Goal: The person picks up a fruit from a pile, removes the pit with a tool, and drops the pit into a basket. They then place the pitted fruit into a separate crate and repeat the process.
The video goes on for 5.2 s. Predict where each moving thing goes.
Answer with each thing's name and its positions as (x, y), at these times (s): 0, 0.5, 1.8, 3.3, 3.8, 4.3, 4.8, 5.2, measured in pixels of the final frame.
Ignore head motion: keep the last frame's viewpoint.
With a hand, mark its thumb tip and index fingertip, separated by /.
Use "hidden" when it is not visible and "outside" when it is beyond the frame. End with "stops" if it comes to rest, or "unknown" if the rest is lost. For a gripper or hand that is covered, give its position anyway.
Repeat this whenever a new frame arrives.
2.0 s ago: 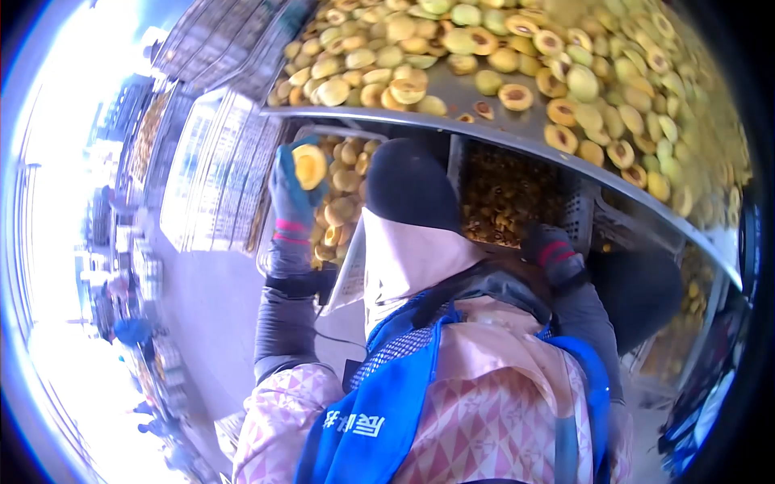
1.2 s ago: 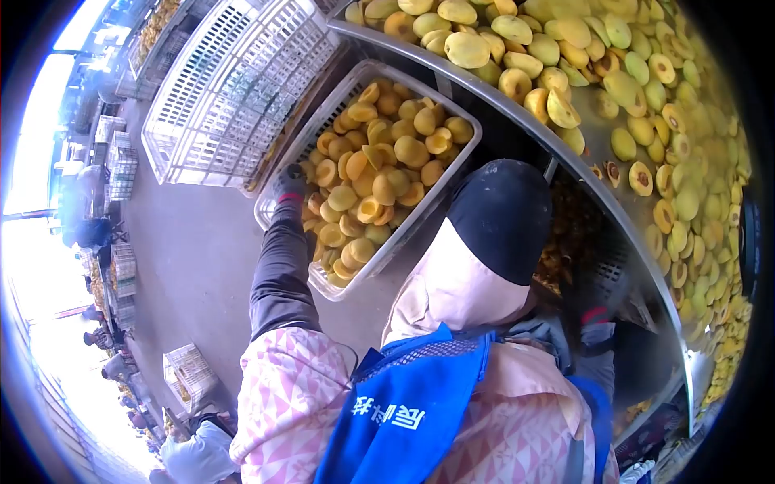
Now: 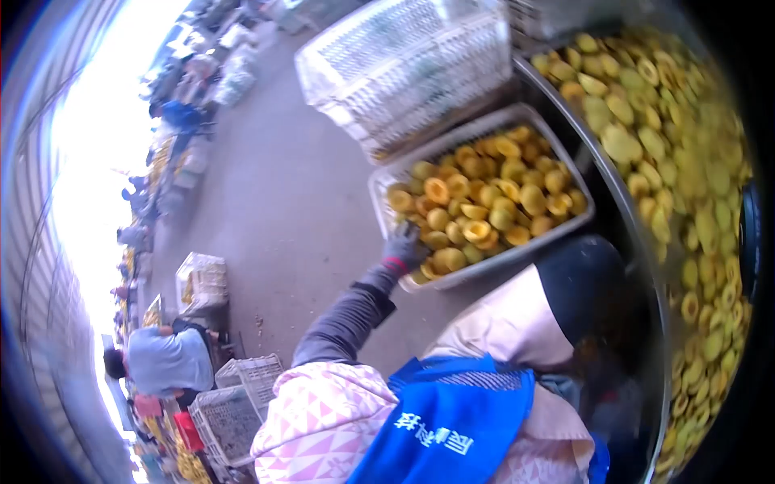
wooden-handled pitting knife: hidden hidden hidden hidden (741, 283) hidden (660, 407) (675, 411)
yellow peach half: hidden hidden hidden hidden hidden hidden (710, 294) (694, 328)
left hand: (428, 249)/(418, 226) (424, 244)/(417, 216) (532, 129)/(517, 103) unknown
right hand: (588, 353)/(600, 334) (599, 359)/(611, 342) (594, 364)/(607, 352) unknown

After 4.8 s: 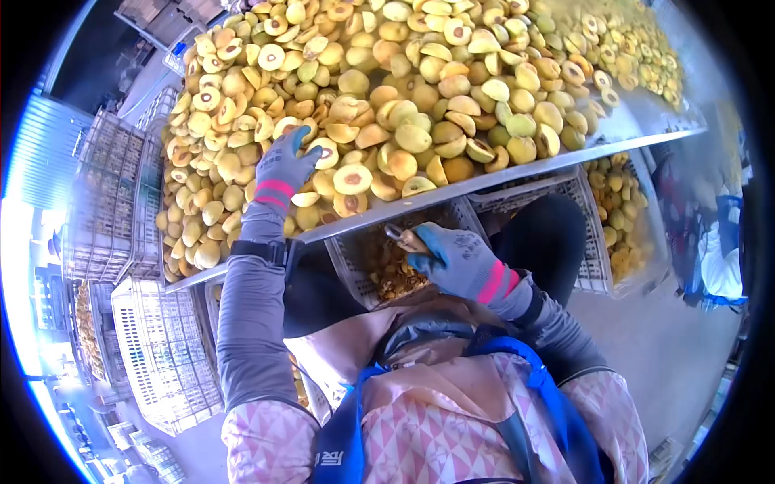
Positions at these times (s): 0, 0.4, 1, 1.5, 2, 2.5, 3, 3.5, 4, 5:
wooden-handled pitting knife: (406, 238) (410, 214) (403, 226) (393, 239) (393, 238) (393, 258) (398, 262) (399, 263) (401, 265) (398, 205)
yellow peach half: (322, 152) (353, 175) (380, 240) (365, 229) (374, 229) (382, 243) (388, 242) (397, 246) (240, 293) hidden
left hand: (314, 145)/(302, 123) (356, 180)/(347, 154) (376, 221)/(391, 219) (381, 223)/(368, 201) (359, 223)/(365, 200) (379, 229)/(361, 206) (372, 233)/(376, 217) (390, 235)/(393, 221) (234, 283)/(221, 270) (351, 195)/(339, 168)
right hand: (415, 254)/(422, 233) (412, 231)/(419, 216) (403, 239)/(402, 214) (399, 251)/(401, 229) (404, 256)/(400, 230) (401, 271)/(405, 256) (401, 269)/(399, 274) (407, 267)/(402, 258) (409, 275)/(404, 260) (404, 221)/(396, 213)

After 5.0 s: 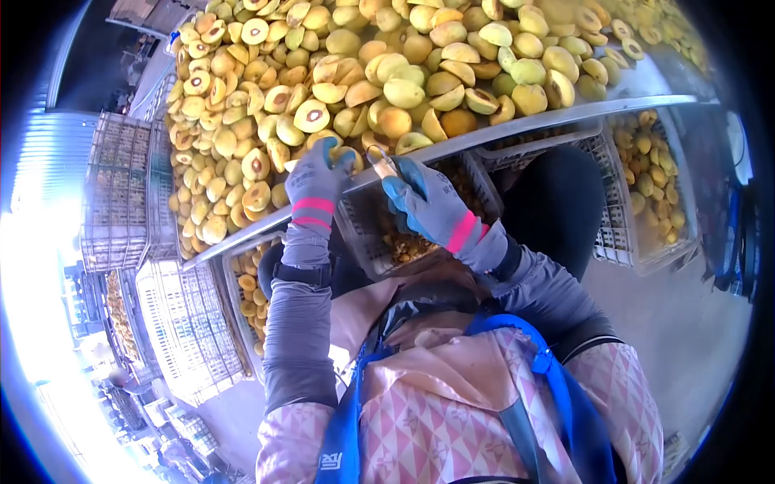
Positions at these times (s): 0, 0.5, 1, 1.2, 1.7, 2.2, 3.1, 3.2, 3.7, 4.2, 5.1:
wooden-handled pitting knife: (384, 166) (398, 171) (389, 181) (388, 183) (387, 196) (387, 213) (394, 232) (389, 247) (415, 211) (437, 179) (411, 176)
yellow peach half: (346, 160) (355, 161) (360, 177) (361, 179) (368, 178) (376, 188) (379, 214) (372, 225) hidden hidden hidden
pale yellow peach half: (413, 144) (413, 144) (413, 144) (413, 144) (413, 144) (413, 144) (413, 144) (413, 144) (413, 144) (413, 145) (381, 182)
left hand: (342, 159)/(328, 132) (350, 165)/(351, 138) (373, 179)/(358, 152) (392, 182)/(355, 147) (358, 178)/(355, 153) (370, 186)/(361, 169) (363, 187)/(383, 190) (343, 198)/(366, 198) (218, 297)/(218, 294) (409, 153)/(425, 120) (366, 162)/(387, 152)
right hand: (391, 184)/(384, 174) (402, 193)/(403, 175) (389, 199)/(396, 166) (389, 201)/(396, 162) (388, 218)/(390, 173) (389, 229)/(388, 208) (392, 224)/(391, 235) (390, 231)/(386, 246) (441, 231)/(440, 210) (437, 195)/(440, 161) (412, 196)/(412, 164)

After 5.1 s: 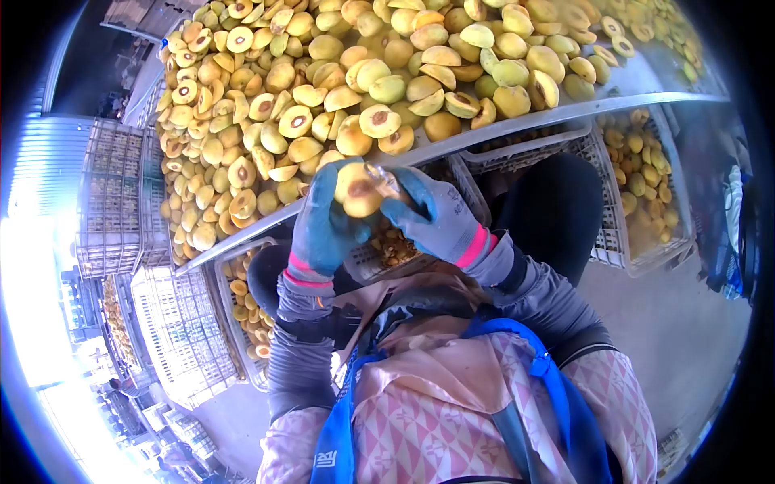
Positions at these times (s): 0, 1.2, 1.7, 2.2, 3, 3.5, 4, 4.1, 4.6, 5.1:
wooden-handled pitting knife: (386, 184) (366, 226) (369, 224) (382, 250) (390, 224) (386, 190) (371, 190) (370, 194) (363, 205) (363, 211)
pale yellow peach half: (358, 190) (354, 203) (360, 205) (375, 217) hidden hidden hidden hidden hidden hidden
yellow peach half: (332, 161) (332, 161) (332, 161) (332, 161) (332, 161) (337, 166) (349, 206) (350, 211) (333, 199) (345, 201)
left hand: (339, 173)/(362, 161) (331, 195)/(351, 179) (353, 201)/(351, 178) (352, 211)/(373, 193) (292, 195)/(276, 171) (340, 169)/(331, 142) (339, 188)/(352, 171) (342, 195)/(354, 172) (350, 192)/(328, 162) (330, 191)/(334, 168)
right hand: (387, 205)/(388, 172) (373, 247)/(371, 219) (374, 234)/(373, 220) (381, 240)/(379, 253) (398, 237)/(404, 219) (382, 206)/(390, 180) (359, 206)/(362, 174) (358, 211)/(360, 179) (360, 227)/(365, 196) (365, 233)/(370, 205)

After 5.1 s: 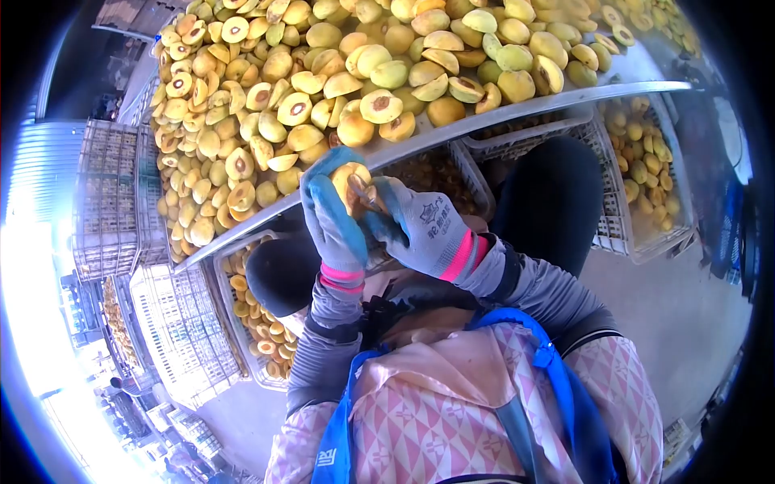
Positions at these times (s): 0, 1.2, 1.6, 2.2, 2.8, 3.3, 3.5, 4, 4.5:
wooden-handled pitting knife: (369, 197) (373, 217) (397, 223) (396, 189) (370, 186) (368, 197) (370, 210) (370, 219) (382, 231)
yellow peach half: (351, 186) (372, 195) (225, 276) hidden hidden hidden hidden hidden hidden
orange-yellow peach half: (355, 128) (355, 128) (355, 128) (352, 120) (339, 181) (354, 187) (358, 200) (363, 197) (371, 198)
left hand: (335, 176)/(338, 154) (349, 181)/(365, 169) (214, 268)/(212, 257) (368, 132)/(337, 109) (304, 164)/(339, 149) (343, 179)/(343, 160) (354, 190)/(349, 174) (337, 177)/(360, 172) (353, 183)/(355, 167)
right hand: (372, 220)/(376, 191) (377, 222)/(381, 220) (403, 231)/(411, 216) (400, 203)/(405, 176) (376, 213)/(380, 168) (375, 217)/(378, 181) (378, 226)/(383, 199) (376, 233)/(384, 211) (381, 219)/(374, 225)

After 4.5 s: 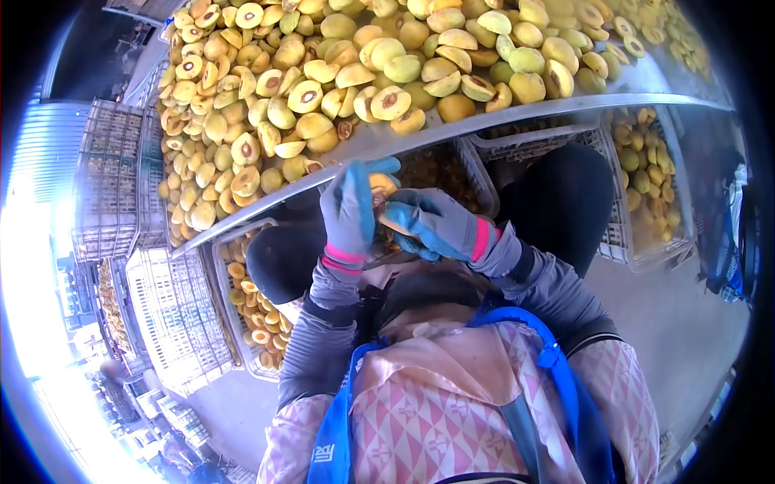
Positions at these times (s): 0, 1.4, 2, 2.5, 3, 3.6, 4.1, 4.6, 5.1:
wooden-handled pitting knife: (390, 220) (393, 148) (385, 169) (392, 185) (387, 191) (389, 191) (394, 201) (403, 201) (449, 136)
yellow peach half: (390, 103) (371, 138) (369, 157) (375, 175) (378, 168) (385, 171) (336, 195) hidden hidden
orange-yellow peach half: (408, 121) (408, 121) (408, 121) (408, 121) (408, 121) (408, 121) (408, 121) (408, 121) (443, 90)
left hand: (363, 171)/(365, 157) (383, 124)/(377, 105) (375, 138)/(369, 130) (352, 130)/(376, 142) (357, 160)/(362, 141) (374, 160)/(377, 146) (300, 172)/(327, 167) (272, 192)/(258, 176) (419, 103)/(405, 89)
right hand: (390, 208)/(381, 214) (391, 171)/(399, 145) (392, 193)/(393, 147) (392, 204)/(400, 174) (382, 212)/(389, 186) (392, 204)/(393, 181) (396, 209)/(385, 199) (413, 217)/(422, 204) (444, 156)/(452, 134)

